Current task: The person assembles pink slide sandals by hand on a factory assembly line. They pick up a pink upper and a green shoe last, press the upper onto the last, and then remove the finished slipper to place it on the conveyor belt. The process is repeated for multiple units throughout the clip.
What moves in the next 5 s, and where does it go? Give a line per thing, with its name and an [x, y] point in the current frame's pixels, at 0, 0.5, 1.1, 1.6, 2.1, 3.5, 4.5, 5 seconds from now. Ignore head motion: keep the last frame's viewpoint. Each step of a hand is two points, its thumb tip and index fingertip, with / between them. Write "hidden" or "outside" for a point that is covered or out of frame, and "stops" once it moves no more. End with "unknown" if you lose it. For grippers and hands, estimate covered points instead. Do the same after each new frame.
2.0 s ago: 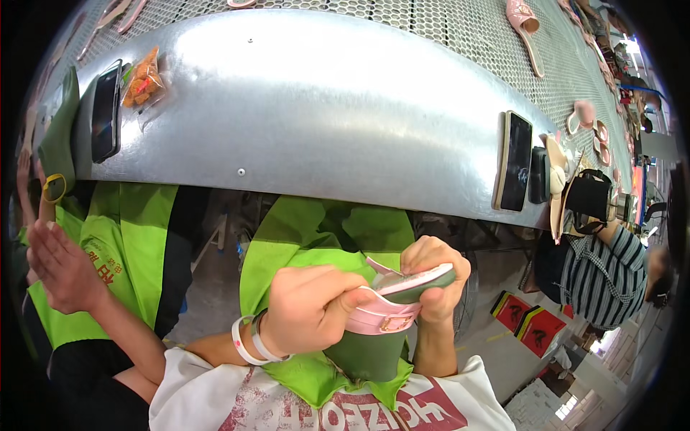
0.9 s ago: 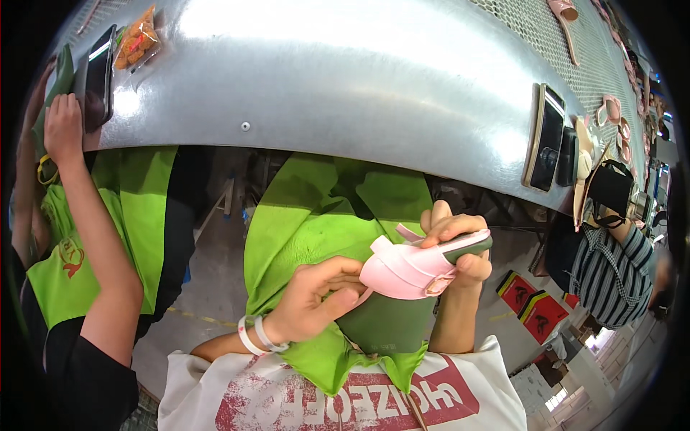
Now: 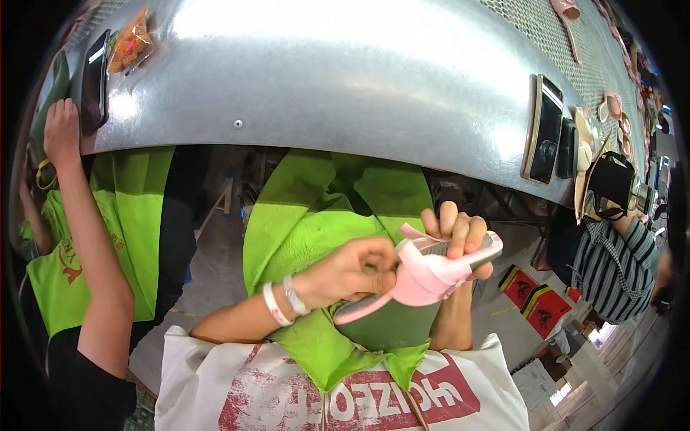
green shoe last: [397, 312] [406, 311] [320, 294] [308, 312] [353, 277] hidden [373, 288] hidden
pink slide sandal with buckle: [426, 274] [399, 268] [306, 250] [290, 274] [349, 251] [366, 262] stops
left hand: [394, 281]/[391, 273] [353, 281]/[360, 264] [308, 312]/[340, 240] [313, 269]/[327, 247] [293, 238]/[329, 200] [357, 271]/[353, 212] [368, 295]/[352, 209] [369, 304]/[355, 207]
right hand: [481, 271]/[469, 254] [422, 283]/[428, 240] [387, 271]/[376, 267] [334, 315]/[321, 249] [359, 303]/[379, 255] [400, 280]/[396, 221] [394, 303]/[397, 224] [395, 300]/[400, 220]

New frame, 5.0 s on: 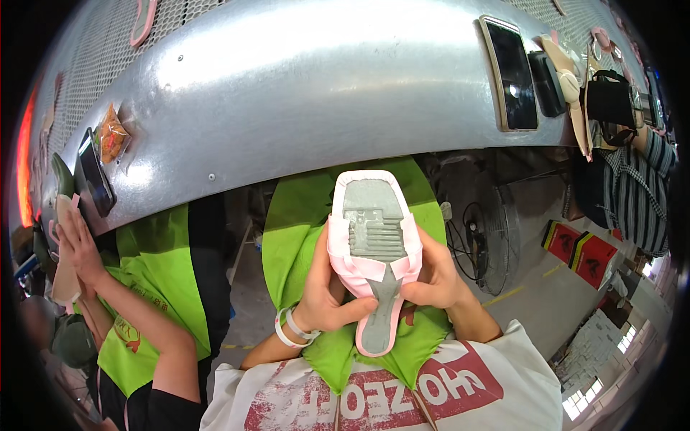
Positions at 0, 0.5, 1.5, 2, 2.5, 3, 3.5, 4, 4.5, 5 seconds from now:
green shoe last: hidden hidden hidden [381, 268] [375, 277] [178, 68] [169, 48] [153, 56] [132, 82] [132, 82]
pink slide sandal with buckle: [374, 259] [369, 255] [385, 258] [376, 213] [536, 8] outside stops
pink-edged grey insole: [142, 19] [142, 19] [142, 19] [142, 19] [142, 19] [142, 19] [142, 19] hidden [320, 222] [298, 212]
pink buckled upper with beige lining: outside outside outside outside outside outside outside outside [226, 157] [223, 266]
left hand: [375, 302]/[343, 215] [370, 301]/[342, 218] [388, 308]/[352, 216] [398, 283]/[386, 214] [372, 311]/[344, 259] [213, 143]/[181, 107] [227, 111]/[206, 69] [210, 105]/[188, 71] [304, 252]/[324, 209] [337, 291]/[304, 234]
right hand: [400, 293]/[388, 215] [396, 299]/[387, 214] [414, 230]/[404, 223] [408, 292]/[410, 177] unknown

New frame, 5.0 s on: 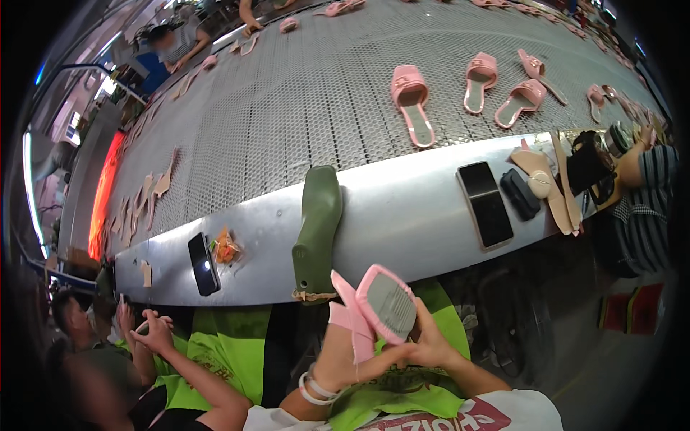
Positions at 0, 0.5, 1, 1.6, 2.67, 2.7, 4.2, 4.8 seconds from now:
green shoe last: [317, 232] [314, 228] [376, 319] [365, 337] [350, 334] [350, 334] [325, 384] [359, 372]
pink-edged grey insole: [386, 306] [395, 285] [382, 272] [363, 297] [344, 296] [344, 296] [317, 350] [359, 328]
pink buckled upper with beige lining: [351, 321] [285, 244] [309, 336] [308, 321] [343, 344] [346, 343] [343, 374] [344, 351]
left hand: [407, 340]/[391, 312] [316, 275]/[295, 252] [350, 352]/[345, 329] [349, 330]/[341, 326] [324, 339]/[322, 335] [325, 337]/[323, 334] [318, 340]/[318, 342] [343, 336]/[339, 338]
right hand: [391, 345]/[392, 303] [396, 300]/[389, 274] [386, 326]/[370, 314] [376, 338]/[355, 340] [382, 328]/[382, 325] [383, 325]/[383, 323] [327, 355]/[335, 356] [383, 336]/[380, 322]

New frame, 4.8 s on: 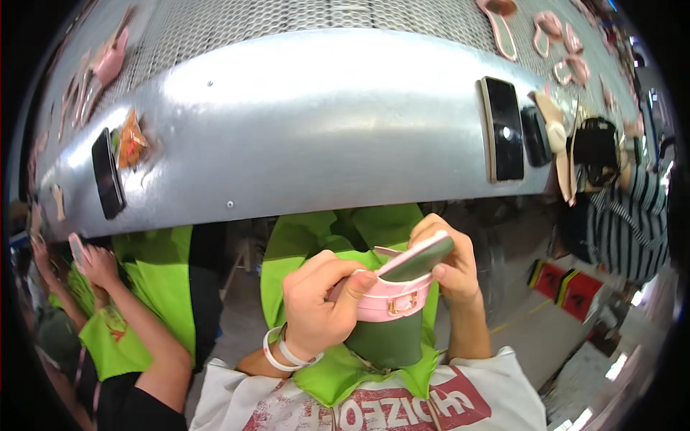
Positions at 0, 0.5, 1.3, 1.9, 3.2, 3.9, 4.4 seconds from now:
green shoe last: [390, 323] [389, 338] [385, 346] [386, 329] [328, 317] [312, 348] [332, 329]
pink-edged grey insole: [408, 262] [390, 282] [388, 301] [395, 271] [318, 268] [285, 305] [341, 300]
pink buckled upper with beige lining: [386, 300] [379, 321] [356, 334] [374, 298] [341, 298] [290, 329] [336, 308]
left hand: [372, 272]/[360, 273] [361, 307]/[352, 306] [367, 308]/[354, 309] [331, 325]/[342, 287] [348, 349]/[339, 278] [293, 371]/[311, 291] [275, 317]/[312, 258]
right hand: [436, 274]/[416, 249] [397, 288]/[408, 265] [389, 315]/[404, 281] [421, 285]/[390, 254] [321, 299]/[322, 242] [326, 330]/[333, 318] [346, 337]/[355, 292]

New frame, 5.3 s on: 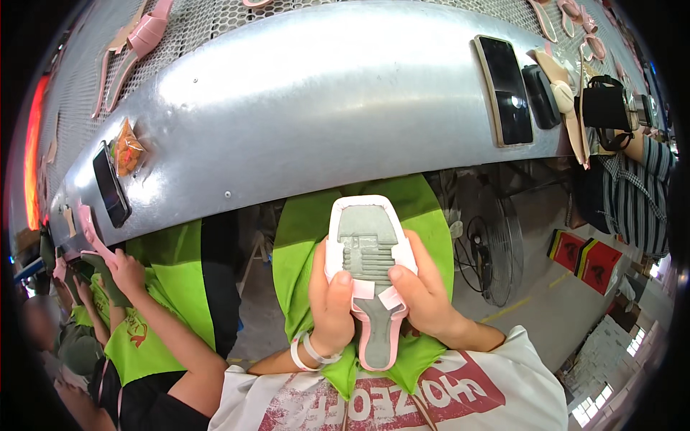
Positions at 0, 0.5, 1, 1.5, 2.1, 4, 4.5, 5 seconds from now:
green shoe last: hidden hidden hidden hidden hidden [259, 85] [237, 95] [211, 133]
pink-edged grey insole: [371, 278] [373, 276] [373, 273] [375, 273] [382, 271] outside stops
pink buckled upper with beige lining: [371, 282] [372, 277] [373, 273] [374, 274] [381, 275] outside stops
left hand: [343, 274]/[350, 234] [345, 278]/[342, 233] [358, 285]/[343, 231] [364, 297]/[345, 233] [372, 329]/[393, 264] [265, 131]/[234, 99] [247, 138]/[217, 107] [204, 96]/[178, 71]
right hand: [392, 270]/[377, 233] [389, 283]/[386, 227] [392, 295]/[391, 225] [395, 306]/[391, 228] [413, 283]/[397, 225] unknown

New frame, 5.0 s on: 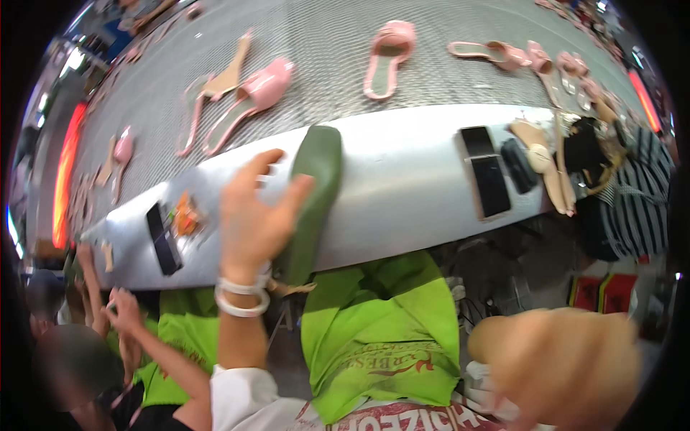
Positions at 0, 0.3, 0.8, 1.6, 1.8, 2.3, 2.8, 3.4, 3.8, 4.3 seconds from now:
green shoe last: [310, 203] [310, 203] [310, 203] [310, 203] [310, 203] [310, 203] [310, 203] [366, 273] [337, 333] [336, 336]
pink-edged grey insole: [192, 114] hidden hidden [198, 110] [205, 102] [197, 66] [437, 233] [372, 193] [322, 275] [325, 276]
pink buckled upper with beige lining: [230, 71] [230, 71] [256, 49] [200, 63] [178, 71] [100, 113] [219, 321] [318, 320] [257, 312] [259, 327]
left hand: [304, 176]/[278, 152] [248, 65]/[231, 56] [240, 69]/[225, 60] [186, 142]/[174, 149] [194, 140]/[180, 142] [152, 142]/[143, 137] [274, 325]/[257, 316] [336, 358]/[323, 327] [307, 327]/[298, 318] [310, 329]/[299, 315]

